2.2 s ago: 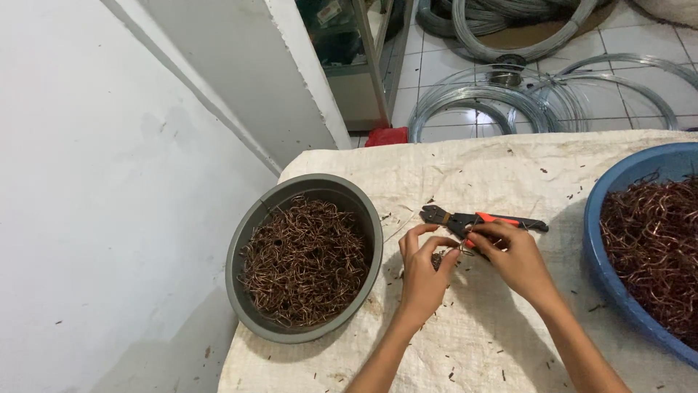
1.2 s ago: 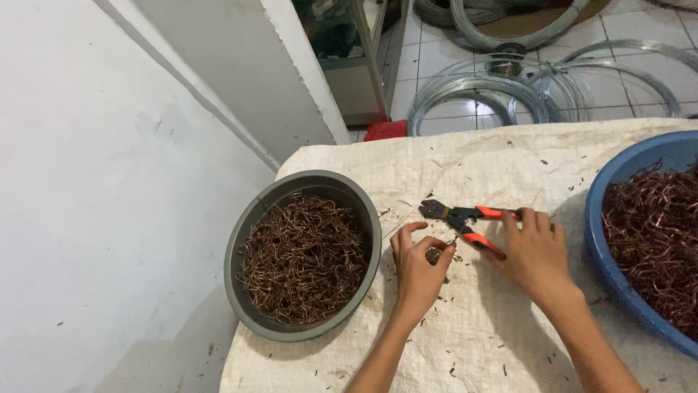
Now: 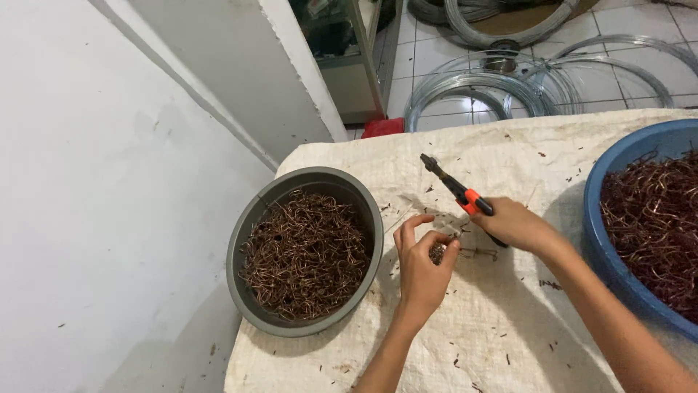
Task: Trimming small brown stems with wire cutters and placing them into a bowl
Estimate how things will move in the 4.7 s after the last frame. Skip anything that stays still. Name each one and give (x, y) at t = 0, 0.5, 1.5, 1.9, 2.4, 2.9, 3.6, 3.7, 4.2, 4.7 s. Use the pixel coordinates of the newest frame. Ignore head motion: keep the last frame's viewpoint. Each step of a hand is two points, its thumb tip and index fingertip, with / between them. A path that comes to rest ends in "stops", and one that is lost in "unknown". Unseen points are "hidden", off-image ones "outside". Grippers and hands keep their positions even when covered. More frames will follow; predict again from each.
black and orange wire cutters: (462, 195) (491, 199) (488, 211) (490, 212) (501, 220) (499, 209) (492, 219) stops
small brown stem: (456, 235) (450, 220) (436, 204) (443, 201) (459, 195) (450, 191) hidden hidden hidden hidden
small brown stem: hidden hidden hidden hidden hidden (480, 250) (480, 250) (474, 250) (467, 244) (464, 242)
left hand: (458, 246)/(451, 248) (446, 233)/(439, 238) (437, 205)/(432, 213) (445, 203)/(437, 210) (459, 199)/(452, 214) (447, 195)/(441, 206) (468, 262)/(457, 270) (470, 259)/(465, 266) (458, 237)/(457, 245) (453, 233)/(454, 240)
right hand: (474, 220)/(479, 226) (491, 232)/(491, 222) (502, 241)/(515, 196) (506, 240)/(514, 205) (510, 252)/(519, 237) (511, 243)/(530, 223) (493, 244)/(526, 225) (488, 240)/(522, 219) (484, 229)/(483, 213) (477, 235)/(475, 222)

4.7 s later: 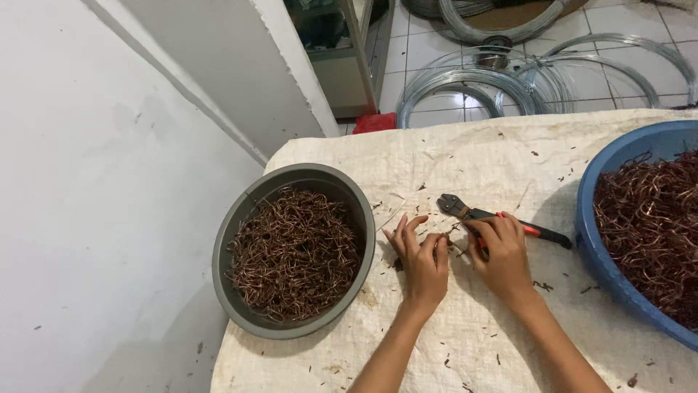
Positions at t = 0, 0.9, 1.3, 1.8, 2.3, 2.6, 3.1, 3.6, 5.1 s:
black and orange wire cutters: (486, 219) (486, 219) (486, 219) (486, 219) (486, 219) (486, 219) (486, 219) (484, 220) (479, 242)
small brown stem: (456, 243) (453, 235) (467, 249) (476, 237) (456, 243) (457, 245) (449, 239) (442, 234) (429, 234)
left hand: (444, 235)/(445, 242) (448, 239)/(444, 246) (442, 237)/(439, 243) (451, 237)/(444, 224) (457, 242)/(451, 243) (456, 242)/(453, 246) (451, 241)/(450, 244) (441, 239)/(442, 240) (435, 241)/(439, 240)
right hand: (468, 237)/(467, 224) (459, 236)/(459, 233) (479, 276)/(478, 263) (476, 248)/(480, 232) (458, 254)/(461, 247) (462, 259)/(460, 250) (472, 255)/(475, 235) (492, 243)/(507, 212) (481, 252)/(503, 226)

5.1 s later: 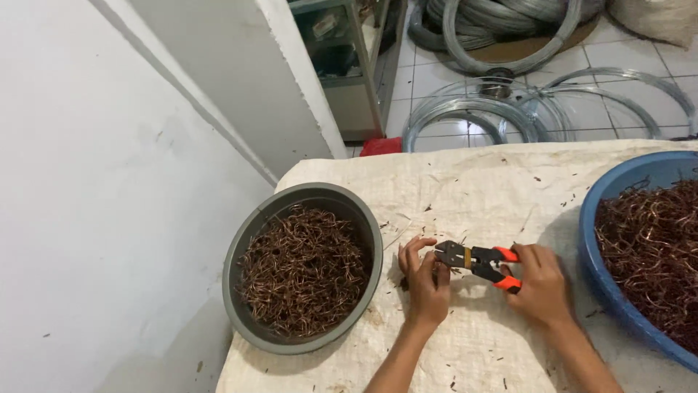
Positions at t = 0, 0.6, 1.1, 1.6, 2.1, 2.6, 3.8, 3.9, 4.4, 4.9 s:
small brown stem: (438, 253) (437, 255) (436, 254) (434, 250) (429, 247) (430, 248) (441, 251) (443, 250) (447, 248) (615, 248)
left hand: (444, 260)/(449, 259) (431, 260)/(439, 258) (433, 260)/(442, 265) (433, 253)/(438, 259) (428, 255)/(434, 256) (430, 253)/(433, 256) (439, 253)/(442, 259) (440, 252)/(444, 258) (447, 247)/(448, 252) (617, 250)/(606, 249)
right hand: (490, 272)/(512, 246) (517, 275)/(524, 242) (519, 282)/(517, 257) (518, 276)/(516, 259) (499, 261)/(507, 256) (514, 279)/(513, 275) (470, 267)/(474, 250) (458, 277)/(465, 260) (464, 264)/(464, 261) (669, 258)/(687, 253)

